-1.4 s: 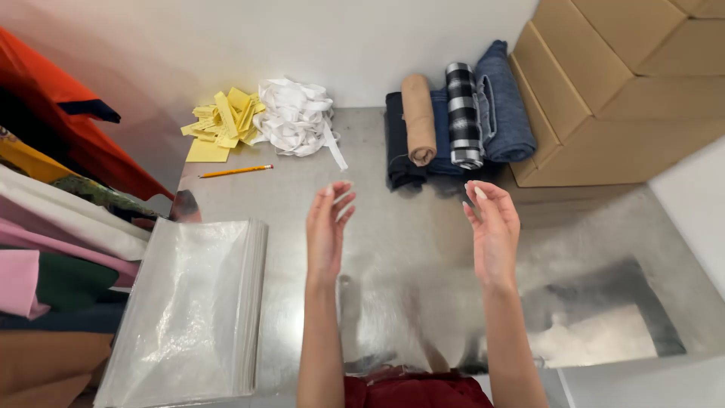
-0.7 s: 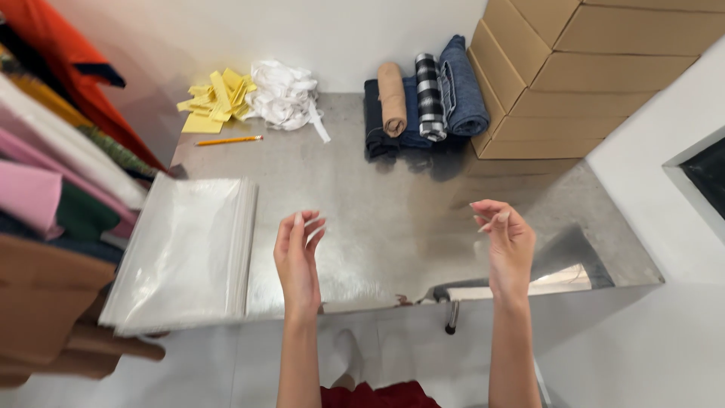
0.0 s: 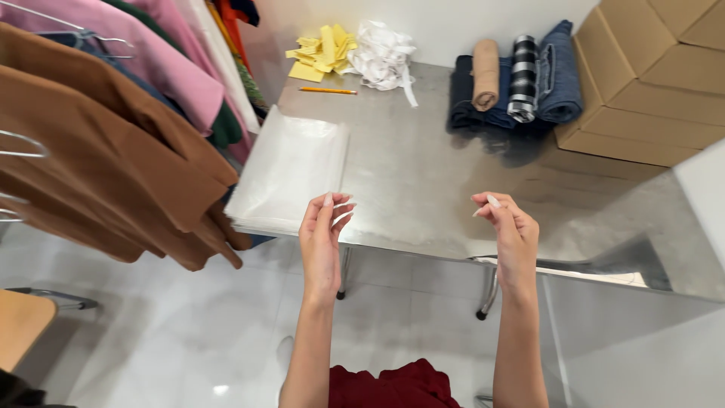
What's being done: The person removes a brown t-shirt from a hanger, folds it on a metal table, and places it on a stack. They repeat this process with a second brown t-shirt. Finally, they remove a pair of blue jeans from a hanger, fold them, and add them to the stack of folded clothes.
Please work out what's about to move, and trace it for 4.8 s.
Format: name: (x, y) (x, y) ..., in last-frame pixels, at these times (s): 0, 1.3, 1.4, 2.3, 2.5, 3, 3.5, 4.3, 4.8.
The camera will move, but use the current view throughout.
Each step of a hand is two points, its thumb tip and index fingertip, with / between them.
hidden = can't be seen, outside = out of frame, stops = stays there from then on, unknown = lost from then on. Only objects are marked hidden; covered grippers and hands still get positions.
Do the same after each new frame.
brown t-shirt: (96, 164) (96, 164) (96, 164) (98, 160) (96, 161) (104, 160) (117, 163) (110, 167) (124, 177)
left hand: (328, 199)/(340, 199) (150, 124)/(148, 137) (148, 120)/(130, 135) (171, 148)/(170, 157) (172, 143)/(170, 146) (101, 115)/(95, 101) (83, 82)/(24, 84) (115, 137)/(101, 137) (89, 142)/(91, 159)
right hand: (492, 205)/(478, 219) (263, 171)/(258, 181) (258, 172)/(255, 181) (157, 127)/(149, 109) (110, 117)/(110, 112) (165, 120)/(157, 123) (165, 128)/(169, 148) (129, 156)/(131, 179) (166, 161)/(161, 173)

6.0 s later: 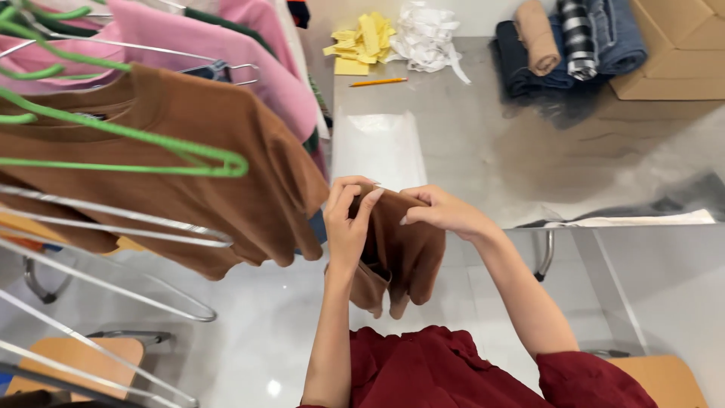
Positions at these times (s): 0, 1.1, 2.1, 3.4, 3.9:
brown t-shirt: (394, 249) (664, 266) (603, 279) (689, 317) (681, 308)
left hand: (382, 188)/(372, 201) (526, 217)/(528, 207) (633, 215)/(589, 212) (695, 270)/(682, 251) (680, 252)/(678, 256)
right hand: (408, 220)/(404, 220) outside (672, 215)/(657, 218) (704, 279)/(686, 263) (693, 268)/(678, 245)

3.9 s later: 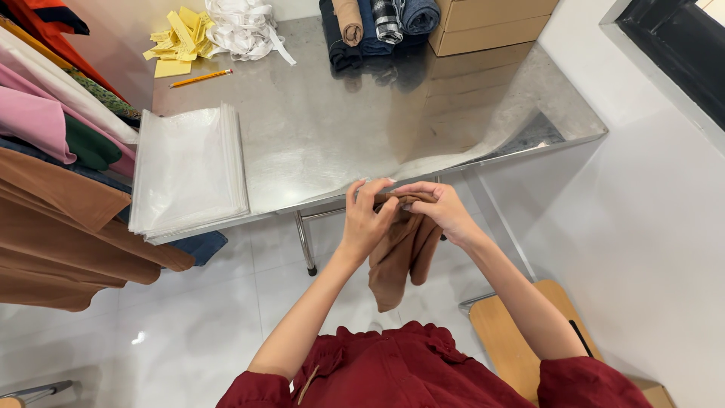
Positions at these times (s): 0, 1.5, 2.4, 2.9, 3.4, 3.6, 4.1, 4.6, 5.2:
brown t-shirt: (402, 247) (399, 208) (388, 195) (361, 178) (350, 152) (348, 143) stops
left hand: (396, 197)/(391, 201) (374, 183)/(376, 157) (349, 155)/(348, 147) (308, 122)/(307, 118) (304, 94)/(300, 96) (297, 69)/(293, 71) (354, 94)/(326, 93) (335, 91)/(326, 88) (306, 80)/(289, 92)
right hand: (407, 209)/(398, 190) (449, 193)/(447, 175) (449, 177)/(452, 161) (403, 144)/(393, 142) (380, 105)/(380, 119) (372, 82)/(373, 94) (377, 79)/(376, 83) (384, 82)/(382, 83) (369, 95)/(376, 86)

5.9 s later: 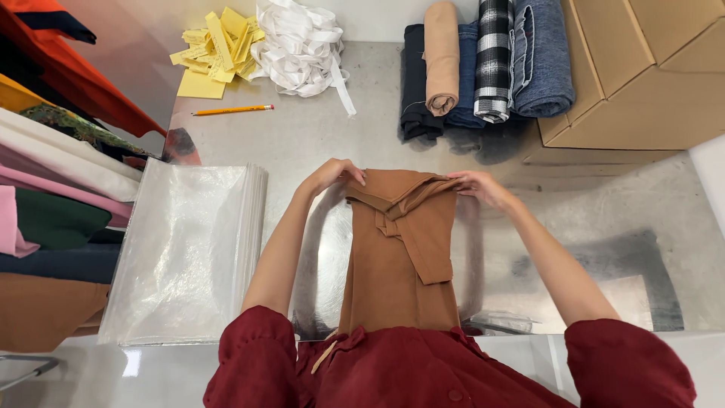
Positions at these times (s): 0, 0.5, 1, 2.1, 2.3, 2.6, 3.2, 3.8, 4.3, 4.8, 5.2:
brown t-shirt: (401, 249) (405, 247) (404, 244) (404, 252) (403, 255) (399, 257) (403, 264) (400, 268) (401, 256) stops
left hand: (354, 169)/(368, 179) (364, 192)/(365, 169) (356, 178)/(370, 164) (344, 208)/(353, 198) (370, 197)/(355, 171) (387, 214)/(391, 188) (405, 247)/(397, 210) (387, 244)/(386, 209) (382, 196)/(388, 173) (395, 214)/(395, 175) (398, 228)/(397, 190)
right hand: (460, 178)/(447, 171) (448, 182)/(446, 166) (449, 187)/(450, 169) (435, 207)/(434, 181) (438, 207)/(436, 185) (438, 216)/(436, 194) (402, 244)/(404, 208) (402, 247)/(404, 207) (420, 204)/(421, 177) (425, 205)/(418, 177) (408, 226)/(408, 190)

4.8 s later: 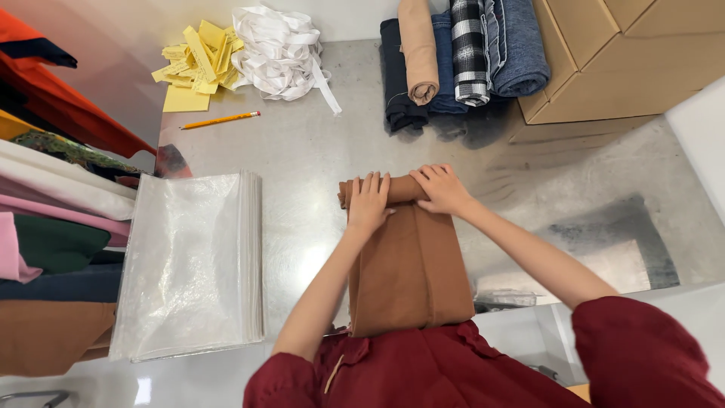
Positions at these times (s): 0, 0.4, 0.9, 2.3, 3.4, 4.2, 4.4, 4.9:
brown t-shirt: (406, 252) (408, 253) (408, 242) (402, 221) (389, 196) (389, 210) (385, 212) (375, 203)
left hand: (392, 213)/(388, 175) (396, 226)/(391, 188) (379, 195)/(381, 169) (386, 171)/(393, 151) (385, 164)/(395, 140) (380, 187)/(386, 167) (386, 203)/(389, 172) (385, 184)/(393, 171)
right hand: (420, 201)/(410, 174) (406, 223)/(402, 188) (402, 191)/(395, 162) (400, 181)/(397, 152) (410, 173)/(409, 144) (404, 202)/(396, 162) (405, 203)/(396, 171) (410, 209)/(404, 168)

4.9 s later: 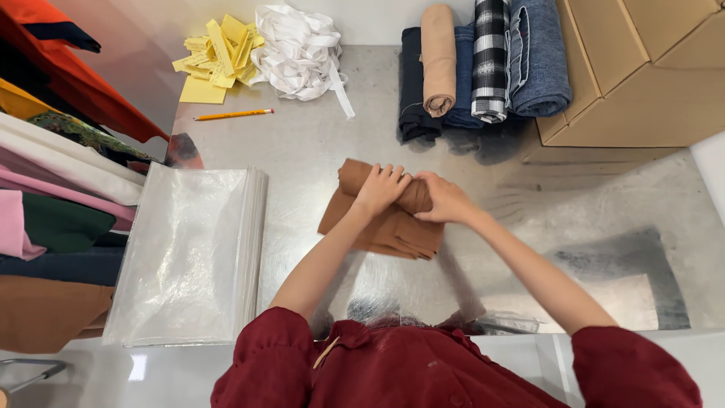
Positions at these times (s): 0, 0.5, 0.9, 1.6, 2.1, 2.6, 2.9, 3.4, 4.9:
brown t-shirt: (383, 207) (387, 217) (383, 220) (347, 209) (377, 153) (400, 43) (383, 45) (385, 56) (289, 258)
left hand: (394, 189)/(403, 177) (387, 234)/(399, 197) (369, 208)/(381, 198) (376, 207)/(351, 210) (407, 170)/(377, 166) (396, 46)/(382, 78) (392, 50)/(384, 66) (386, 56)/(376, 71) outside
right hand: (417, 217)/(416, 176) (413, 238)/(410, 201) (408, 241)/(409, 207) (374, 246)/(372, 197) (396, 213)/(414, 165) (397, 106)/(419, 84) (367, 80)/(396, 79) (380, 110)/(396, 100) outside

